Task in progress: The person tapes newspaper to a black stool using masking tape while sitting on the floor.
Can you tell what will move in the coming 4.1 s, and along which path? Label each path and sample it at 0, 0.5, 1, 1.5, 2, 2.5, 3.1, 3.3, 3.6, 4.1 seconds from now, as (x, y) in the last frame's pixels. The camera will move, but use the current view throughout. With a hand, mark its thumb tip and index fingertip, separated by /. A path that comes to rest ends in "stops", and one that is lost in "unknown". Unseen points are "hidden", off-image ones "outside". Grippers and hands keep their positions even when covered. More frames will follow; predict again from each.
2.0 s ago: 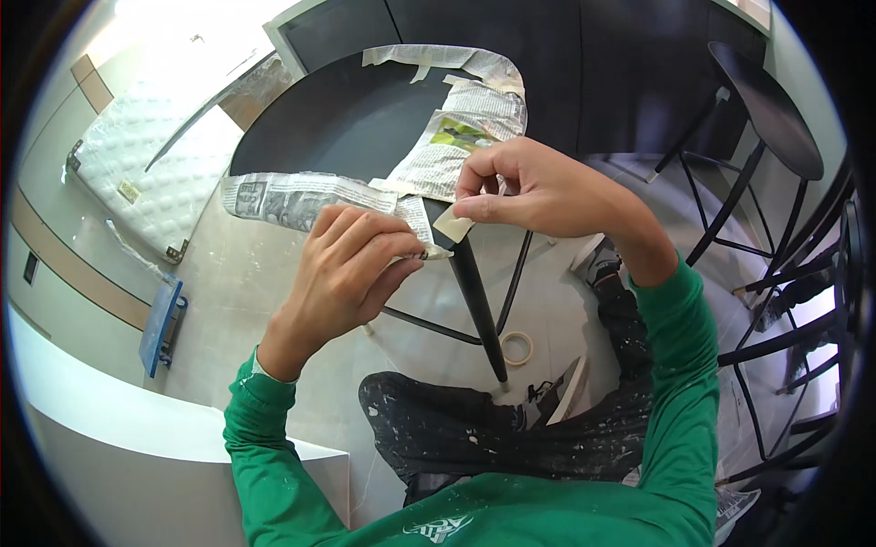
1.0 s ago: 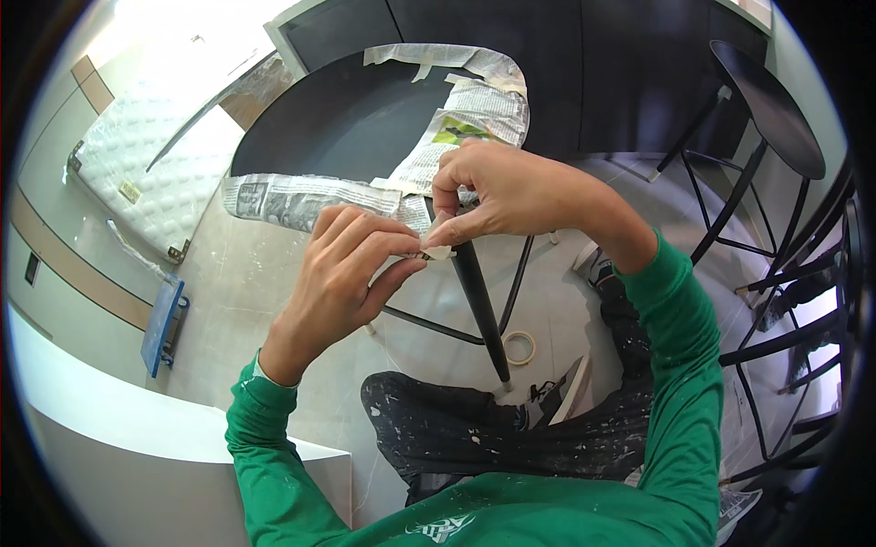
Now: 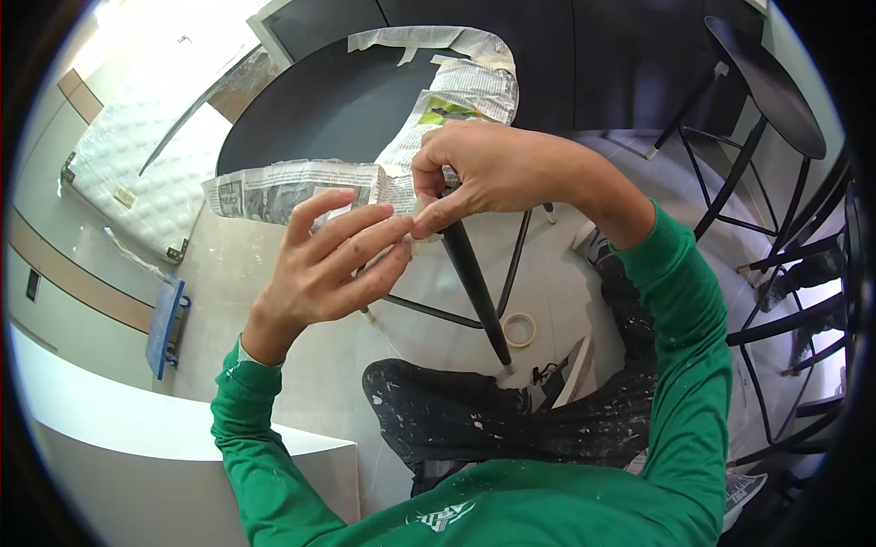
roll of masking tape: (519, 330) (519, 330) (519, 330) (519, 330) (528, 329) (559, 331) (566, 346) (568, 340) (580, 323) (569, 318)
piece of masking tape: (420, 239) (426, 235) (426, 223) stops
left hand: (399, 259)/(399, 260) (419, 249)/(400, 237) (398, 251)/(413, 240) (409, 274)/(421, 251) (503, 355)/(501, 342) (524, 313)/(537, 305) (557, 334)/(560, 315) (538, 316)/(545, 306) (544, 325)/(557, 320) (543, 331)/(548, 320)
right hand: (417, 238)/(440, 205) (420, 235)/(432, 186) (422, 206)/(430, 167) (538, 228)/(546, 232) (534, 345)/(531, 335) (570, 359)/(565, 346) (561, 382)/(560, 368) (569, 380)/(562, 363) (614, 338)/(594, 332) (608, 311)/(589, 299)

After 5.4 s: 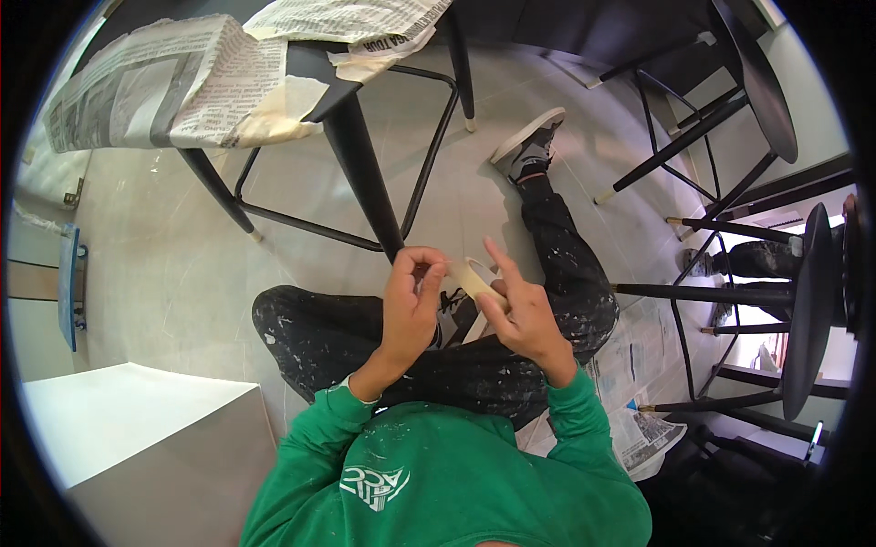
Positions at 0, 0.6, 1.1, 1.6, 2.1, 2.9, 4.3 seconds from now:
roll of masking tape: (483, 284) (480, 265) (474, 256) (470, 250) stops
long folded newspaper strip: (162, 88) (162, 88) (162, 88) (162, 88) (162, 88) (143, 79) (195, 57)
piece of masking tape: hidden hidden (382, 266) (275, 333) (110, 325) hidden hidden
left hand: (440, 267)/(437, 263) (462, 261)/(435, 251) (377, 267)/(353, 272) (304, 347)/(241, 336) (142, 335)/(91, 338) (99, 101)/(82, 83) (116, 77)/(114, 73)
right hand: (483, 302)/(481, 273) (468, 271)/(469, 261) (465, 246)/(468, 214) (361, 301)/(363, 252) (98, 303)/(99, 288) unknown

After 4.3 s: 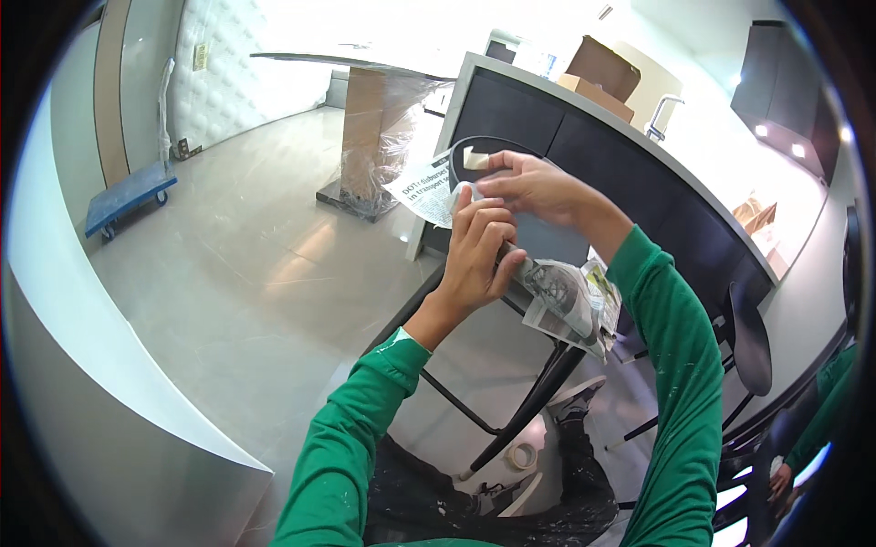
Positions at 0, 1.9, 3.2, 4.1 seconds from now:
long folded newspaper strip: (527, 269) (521, 263) (517, 264) (510, 257)
piece of masking tape: (475, 160) (458, 188) hidden hidden
left hand: (526, 250)/(512, 236) (489, 237)/(496, 223) (488, 238)/(496, 225) (476, 232)/(439, 181)
right hand: (481, 177)/(480, 168) (453, 180)/(486, 177) (452, 180)/(479, 174) (494, 149)/(506, 170)

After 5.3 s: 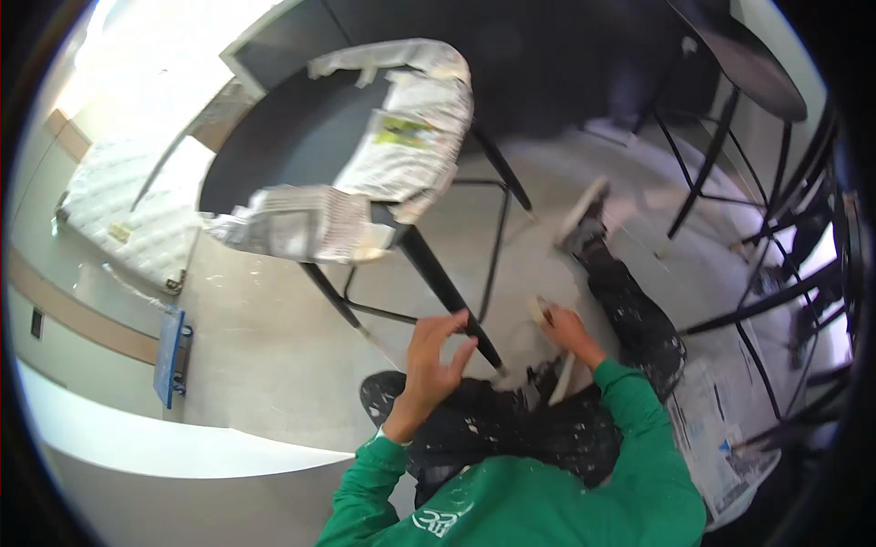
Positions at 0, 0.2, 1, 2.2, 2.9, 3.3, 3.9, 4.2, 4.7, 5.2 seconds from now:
roll of masking tape: (541, 312) (529, 317) (544, 342) hidden (559, 315) stops
long folded newspaper strip: (290, 224) (290, 224) (290, 224) (290, 224) (317, 244) (346, 243) (349, 233) (355, 240) (318, 232) (350, 237)
piece of masking tape: hidden hidden hidden (417, 352) (292, 209) (301, 193) (333, 187) (330, 210) stops
left hand: (463, 341)/(455, 318) (500, 336)/(482, 301) (532, 339)/(511, 332) (440, 386)/(396, 352) (328, 271)/(299, 240) (347, 278)/(323, 240) (350, 273)/(335, 245) (349, 275)/(333, 247) (350, 273)/(334, 245) (353, 275)/(335, 238)
right hand: (543, 323)/(545, 316) (535, 330)/(532, 320) (533, 341)/(530, 336) (449, 348)/(444, 328) (308, 188)/(322, 195) (316, 176)/(328, 191) (335, 185)/(358, 181) (334, 213)/(356, 201) (333, 223)/(359, 204) (338, 192)/(354, 160)

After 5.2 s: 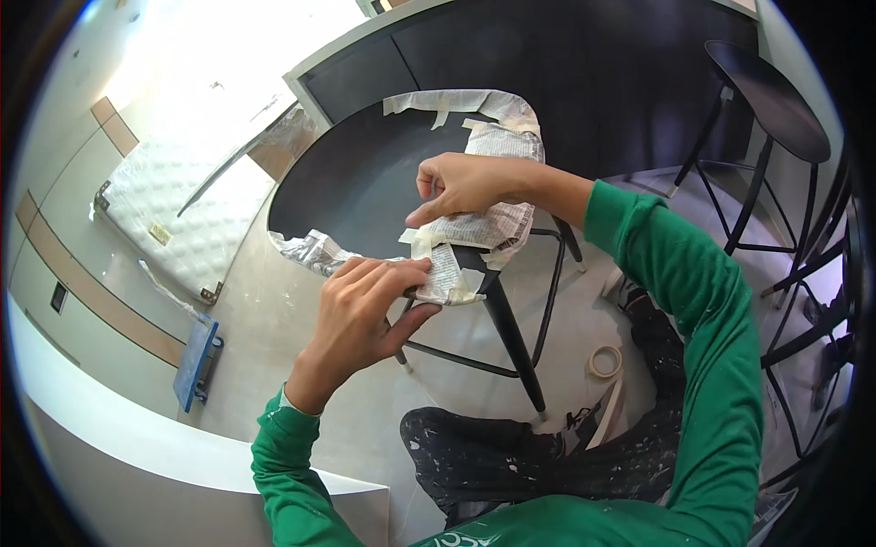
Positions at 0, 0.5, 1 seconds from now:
long folded newspaper strip: (435, 278) (397, 279) (373, 268)
left hand: (434, 314)/(421, 277) (426, 312)/(409, 252) (358, 239)/(348, 190)
right hand: (418, 232)/(433, 203) (482, 219)/(462, 211) (548, 230)/(520, 198)

